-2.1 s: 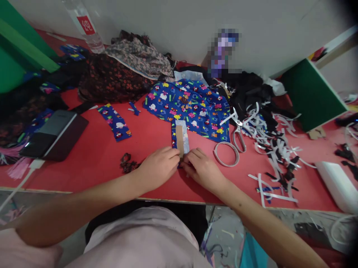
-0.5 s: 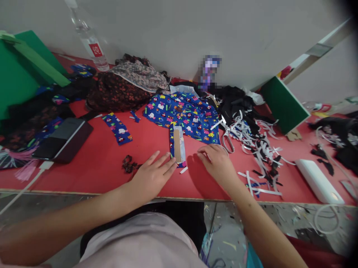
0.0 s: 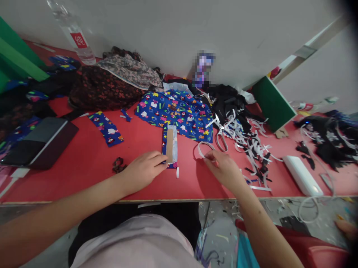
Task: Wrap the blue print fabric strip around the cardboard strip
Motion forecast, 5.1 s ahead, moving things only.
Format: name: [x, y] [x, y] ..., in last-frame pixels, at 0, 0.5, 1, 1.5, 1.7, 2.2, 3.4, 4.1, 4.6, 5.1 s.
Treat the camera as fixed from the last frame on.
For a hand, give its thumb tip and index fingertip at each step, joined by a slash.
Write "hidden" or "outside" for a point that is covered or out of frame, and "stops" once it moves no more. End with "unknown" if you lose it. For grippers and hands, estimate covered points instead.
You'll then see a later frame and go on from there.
blue print fabric strip with cardboard insert: [170, 145] [171, 148] [172, 150] [163, 155] [157, 156] [154, 157] [155, 156] [169, 154] [173, 153] [172, 153]
thin white tape roll: [206, 151] [204, 156] [197, 156] [184, 164] [175, 166] [174, 167] [173, 167] [194, 152] [199, 153] [198, 154]
left hand: [163, 167]/[168, 166] [152, 159]/[157, 163] [152, 158]/[153, 158] [155, 162]/[157, 158] [152, 157]/[156, 160] [148, 155]/[155, 158] [152, 156]/[155, 160] stops
right hand: [206, 159]/[205, 159] [205, 157]/[200, 157] [194, 156]/[193, 158] [173, 154]/[173, 159] [164, 154]/[163, 159] [160, 153]/[162, 158] [157, 156]/[161, 158] [185, 147]/[189, 151] [195, 147]/[195, 148] [197, 147]/[196, 149]

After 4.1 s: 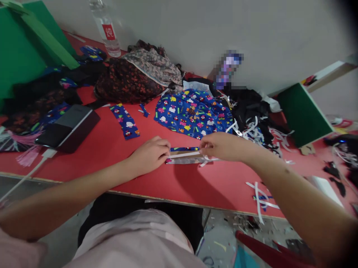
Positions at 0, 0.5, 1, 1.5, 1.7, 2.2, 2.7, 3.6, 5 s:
blue print fabric strip with cardboard insert: [183, 155] [188, 155] [187, 155] [187, 155] [187, 155] [190, 154] [196, 156] [188, 162] [179, 148]
thin white tape roll: [210, 157] [215, 159] [213, 159] hidden hidden hidden hidden [218, 169] [221, 153]
long white tape backing strip: [184, 155] [188, 155] [187, 156] [186, 155] [187, 156] [193, 156] hidden hidden hidden
left hand: [169, 154]/[168, 159] [169, 155]/[167, 160] [169, 154]/[167, 160] [170, 154]/[167, 159] [171, 153]/[168, 158] [187, 154]/[176, 152] [200, 154]/[193, 147] [207, 158]/[204, 160] [188, 138]/[189, 140]
right hand: [202, 151]/[205, 155] [212, 151]/[211, 153] [214, 152]/[211, 154] [211, 154]/[208, 155] [213, 155]/[208, 155] [213, 156]/[207, 155] [209, 156]/[205, 153] [216, 155]/[214, 158] [222, 150]/[217, 151]

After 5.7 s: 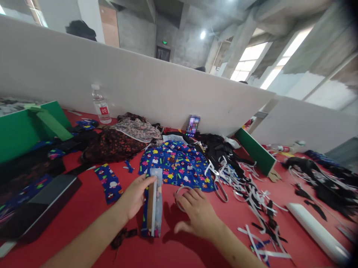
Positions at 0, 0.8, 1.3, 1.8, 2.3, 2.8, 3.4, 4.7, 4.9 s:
blue print fabric strip with cardboard insert: [152, 203] [169, 209] [168, 208] [167, 201] [162, 189] [161, 187] [161, 189] stops
long white tape backing strip: [154, 206] [171, 212] [170, 211] [170, 203] hidden hidden hidden hidden hidden
left hand: [157, 177]/[158, 181] [166, 188]/[168, 190] [166, 192]/[167, 197] [162, 188]/[163, 194] [160, 195]/[167, 194] [158, 196]/[167, 188] [158, 197]/[169, 188] [161, 199]/[166, 187] [162, 198]/[166, 187]
right hand: [173, 231]/[174, 196] [167, 187]/[165, 186] [169, 186]/[168, 189] [175, 185]/[173, 186] [168, 185]/[168, 191] [166, 185]/[164, 189] [167, 186]/[166, 190] [168, 185]/[165, 187] [169, 187]/[165, 187]

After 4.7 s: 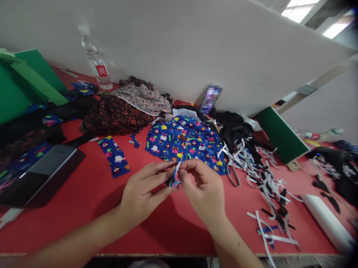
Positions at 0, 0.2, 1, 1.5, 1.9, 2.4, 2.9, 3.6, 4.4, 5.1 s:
blue print fabric strip with cardboard insert: [176, 173] [176, 174] [175, 171] [179, 180] [176, 185] [174, 182] [175, 180] [174, 197] [169, 174] [167, 193]
long white tape backing strip: hidden hidden hidden hidden hidden hidden hidden [177, 203] [205, 205] [264, 239]
left hand: [173, 184]/[179, 173] [174, 184]/[180, 174] [176, 187]/[178, 177] [177, 193]/[179, 182] [177, 192]/[174, 178] [176, 188]/[170, 176] [178, 196]/[171, 180] [171, 178]/[170, 185] [158, 154]/[158, 156] [175, 171]/[174, 171]
right hand: [182, 171]/[179, 173] [183, 173]/[178, 173] [183, 172]/[179, 174] [186, 175]/[183, 180] [187, 176]/[187, 182] [182, 171]/[181, 178] [185, 176]/[182, 180] [186, 176]/[184, 182] [232, 232]/[228, 232] [210, 227]/[212, 221]

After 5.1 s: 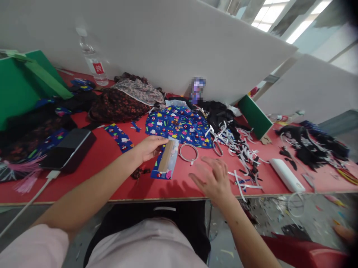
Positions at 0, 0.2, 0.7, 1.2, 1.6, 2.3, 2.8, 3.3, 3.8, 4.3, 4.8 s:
blue print fabric strip with cardboard insert: [166, 158] [163, 169] [165, 170] [166, 168] [165, 168] [175, 167] [177, 168] [169, 167] [167, 166] stops
left hand: [171, 141]/[171, 143] [179, 150]/[178, 152] [188, 161]/[190, 159] [149, 163]/[157, 169] [147, 165]/[157, 169] unknown
right hand: [198, 172]/[198, 165] [178, 178]/[172, 177] [179, 178]/[175, 179] [181, 174]/[178, 176] [170, 177]/[167, 174] [156, 175]/[156, 176] [155, 171]/[157, 171] [179, 173]/[179, 172] [180, 167]/[181, 168] stops

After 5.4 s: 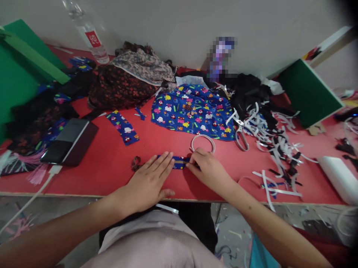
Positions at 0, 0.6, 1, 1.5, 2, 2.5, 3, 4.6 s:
blue print fabric strip with cardboard insert: [177, 163] [182, 163] [183, 163] [187, 166] [182, 179] [178, 178] [180, 178] [171, 174]
left hand: [174, 191]/[174, 163] [172, 188]/[176, 163] [171, 187]/[175, 163] [196, 172]/[197, 166] [204, 171]/[205, 168] [202, 165]/[204, 165] [197, 165]/[201, 160] [189, 145]/[189, 150]
right hand: [189, 163]/[191, 166] [198, 166]/[204, 168] [199, 165]/[210, 163] [200, 170]/[211, 155] [205, 159]/[208, 166] [197, 153]/[194, 155] [203, 144]/[200, 145] unknown

